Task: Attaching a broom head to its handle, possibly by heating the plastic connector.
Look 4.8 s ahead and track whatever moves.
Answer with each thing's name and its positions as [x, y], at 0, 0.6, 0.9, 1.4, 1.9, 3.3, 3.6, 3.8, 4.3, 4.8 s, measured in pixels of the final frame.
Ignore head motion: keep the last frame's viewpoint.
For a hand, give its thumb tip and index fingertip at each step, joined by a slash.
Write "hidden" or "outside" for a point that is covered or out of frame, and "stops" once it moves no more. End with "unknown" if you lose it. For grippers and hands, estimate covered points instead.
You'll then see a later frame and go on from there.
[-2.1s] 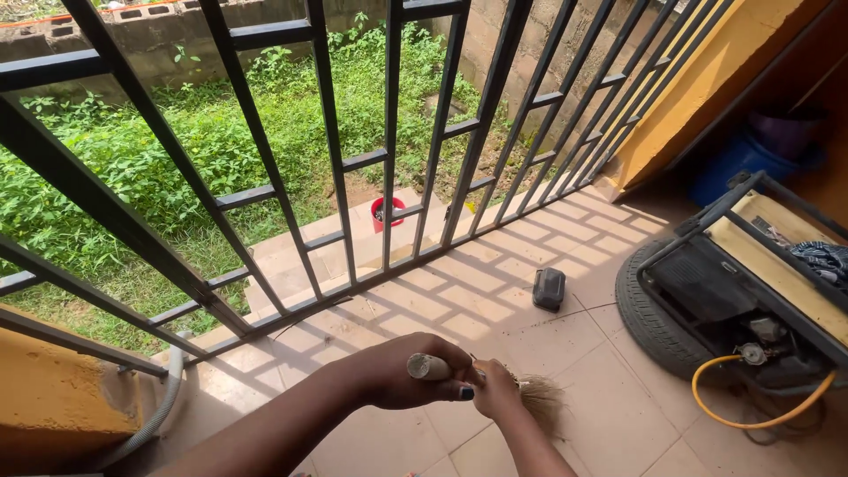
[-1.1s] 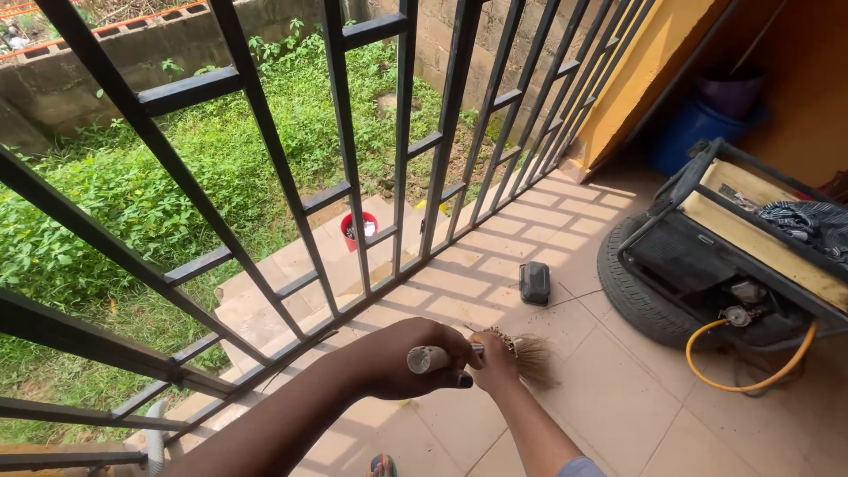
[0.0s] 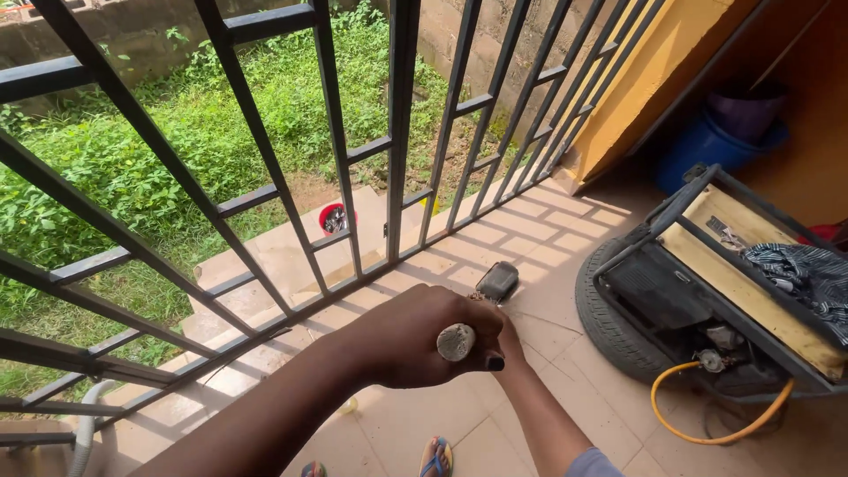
straw broom with blue striped handle: [474, 322] [539, 384] [508, 343] [526, 333] [578, 387] [480, 324] [485, 340] [474, 335] [489, 276] [501, 257]
small black plastic case: [497, 282] [469, 247] stops
left hand: [491, 372]/[479, 358] [541, 404]/[510, 394] [510, 402]/[512, 385] [539, 382]/[545, 370] [576, 399]/[549, 401] [481, 394]/[488, 382] [468, 392]/[461, 378] [465, 384]/[455, 369] [487, 295]/[501, 281] [523, 276]/[526, 267]
right hand: [468, 321]/[464, 317] [530, 381]/[533, 380] [506, 344]/[501, 339] [501, 332]/[507, 328] [569, 391]/[566, 381] [473, 321]/[470, 321] [485, 341]/[485, 329] [478, 338]/[474, 326] [484, 285]/[482, 280] [487, 270]/[486, 264]

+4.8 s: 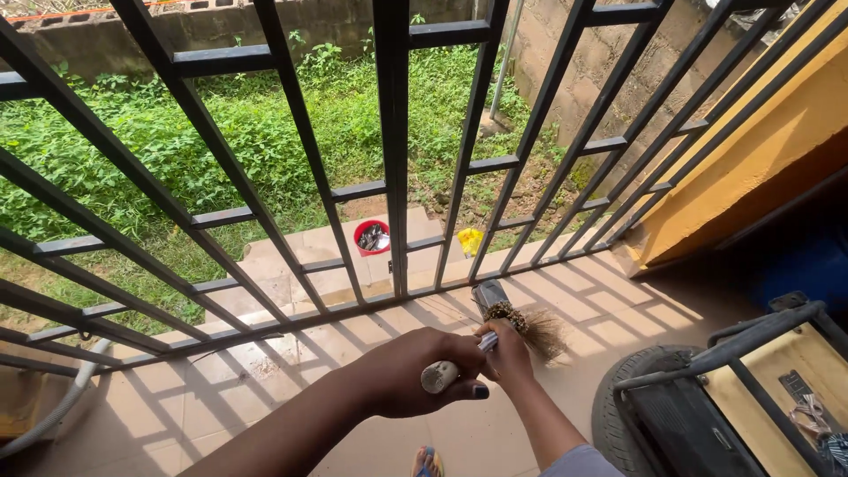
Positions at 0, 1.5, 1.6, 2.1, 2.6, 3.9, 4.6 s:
straw broom with blue striped handle: [488, 342] [579, 322] [583, 326] [532, 292] [562, 253] [534, 278] [492, 296]
left hand: [478, 394]/[486, 382] [556, 358]/[554, 345] [561, 364]/[562, 350] [523, 333]/[519, 325] [567, 278]/[556, 278] [529, 315]/[521, 310] [494, 301]/[488, 308]
right hand: [482, 341]/[484, 334] [574, 320]/[578, 320] [577, 330]/[576, 326] [518, 298]/[522, 297] [545, 261]/[554, 261] [527, 286]/[529, 285] [477, 306]/[485, 305]

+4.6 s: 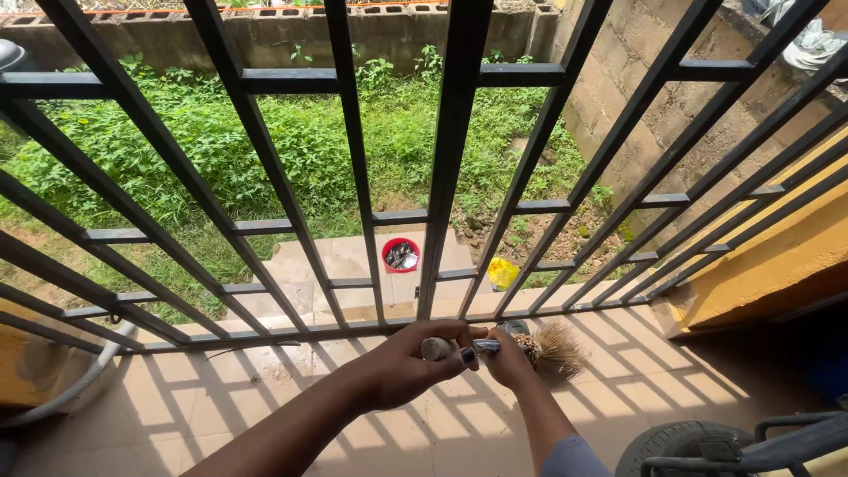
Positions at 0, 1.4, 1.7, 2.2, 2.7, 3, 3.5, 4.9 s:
straw broom with blue striped handle: [486, 346] [384, 476] outside outside outside outside outside outside
left hand: [470, 363]/[463, 369] outside outside outside outside outside outside unknown
right hand: [477, 348]/[485, 349] [400, 439]/[399, 445] [380, 457]/[381, 446] [411, 445]/[411, 434] outside outside outside outside

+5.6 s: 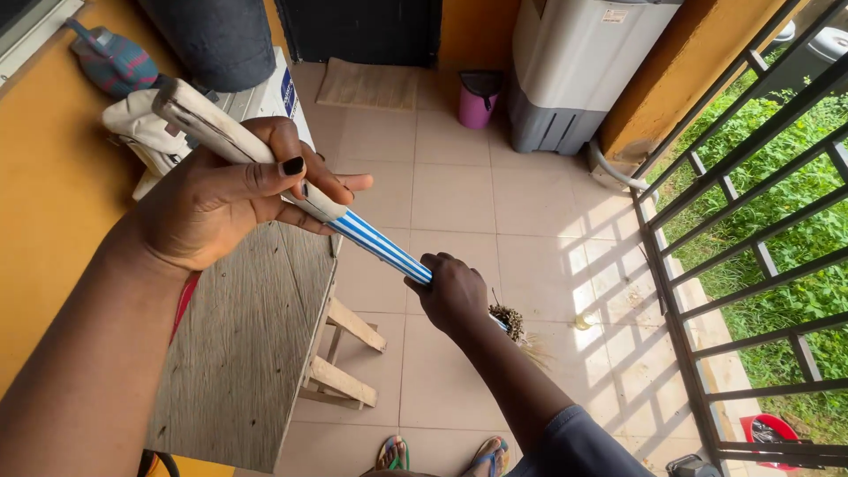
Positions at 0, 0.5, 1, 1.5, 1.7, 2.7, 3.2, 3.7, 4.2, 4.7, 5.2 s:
straw broom with blue striped handle: [395, 257] [389, 280] [531, 213] [691, 230] [738, 279] [623, 414] [613, 421] [574, 436] [622, 424] [568, 437] [677, 422]
left hand: [297, 173]/[278, 192] [299, 246]/[305, 253] [567, 156]/[574, 137] [677, 240]/[710, 169] [629, 270]/[642, 252] [510, 372]/[511, 365] [508, 371]/[507, 371] [505, 363]/[505, 363] [495, 347]/[497, 348] [501, 346]/[503, 345] [504, 337]/[505, 338]
right hand: [412, 280]/[427, 280] [398, 292]/[417, 289] [498, 244]/[512, 257] [632, 244]/[625, 247] [691, 268]/[675, 270] [630, 409]/[614, 392] [572, 387]/[580, 402] [543, 420]/[536, 396] [599, 419]/[598, 394] [534, 397]/[533, 383] [656, 407]/[650, 400]

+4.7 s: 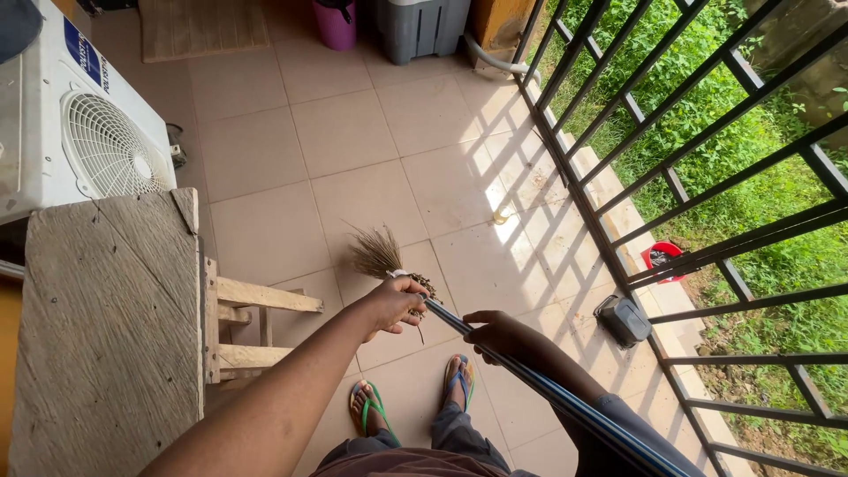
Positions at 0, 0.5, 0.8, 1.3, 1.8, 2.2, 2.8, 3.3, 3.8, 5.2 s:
straw broom with blue striped handle: [510, 363] [601, 310] [571, 310] [557, 292] [617, 274] [537, 263] [572, 248] [489, 202] [547, 192] [553, 163]
left hand: [424, 300]/[427, 297] [425, 290]/[427, 289] [428, 292]/[429, 291] [441, 279]/[439, 279] [454, 259]/[454, 260] [446, 249]/[444, 251] [407, 196]/[410, 200] [410, 169]/[411, 174] [418, 129]/[419, 135] [426, 70]/[429, 78]
right hand: [470, 338]/[467, 322] [581, 303]/[575, 297] [553, 307]/[544, 289] [542, 280]/[534, 276] [623, 270]/[615, 266] [521, 251]/[512, 246] [569, 245]/[564, 253] [468, 194]/[467, 194] [541, 183]/[538, 194] [556, 162]/[551, 160]

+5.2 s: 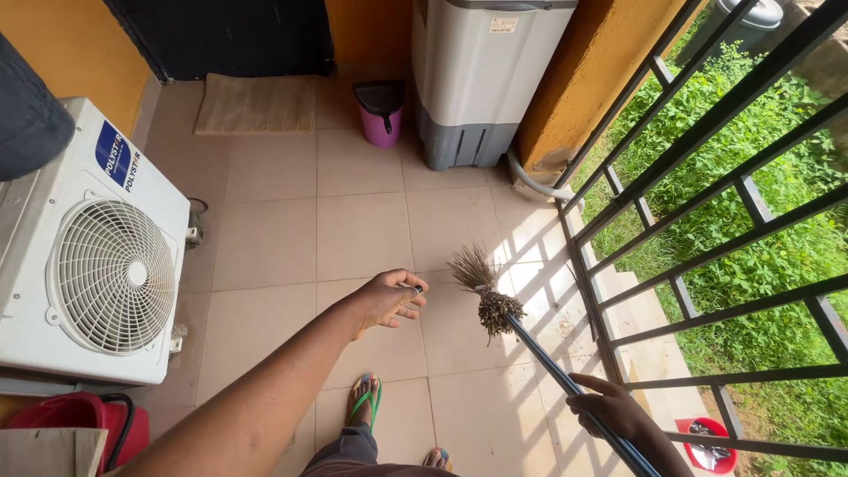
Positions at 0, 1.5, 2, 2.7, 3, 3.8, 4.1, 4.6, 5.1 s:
straw broom with blue striped handle: [570, 388] [537, 306] [583, 300] [598, 324] [605, 317] [662, 334] [664, 353] [667, 359] [698, 332]
left hand: [418, 290]/[425, 290] [401, 220]/[408, 225] [449, 225]/[453, 230] [470, 220]/[473, 226] [512, 232]/[515, 237] [646, 361]/[627, 359] [640, 403]/[653, 385] [636, 346]/[659, 318] [683, 308]/[691, 294]
right hand: [572, 396]/[569, 376] [545, 315]/[536, 309] [583, 303]/[579, 295] [599, 307]/[587, 304] [606, 293]/[590, 292] [647, 286]/[631, 283] [642, 293]/[627, 292] [643, 300]/[627, 299] [674, 316]/[664, 318]

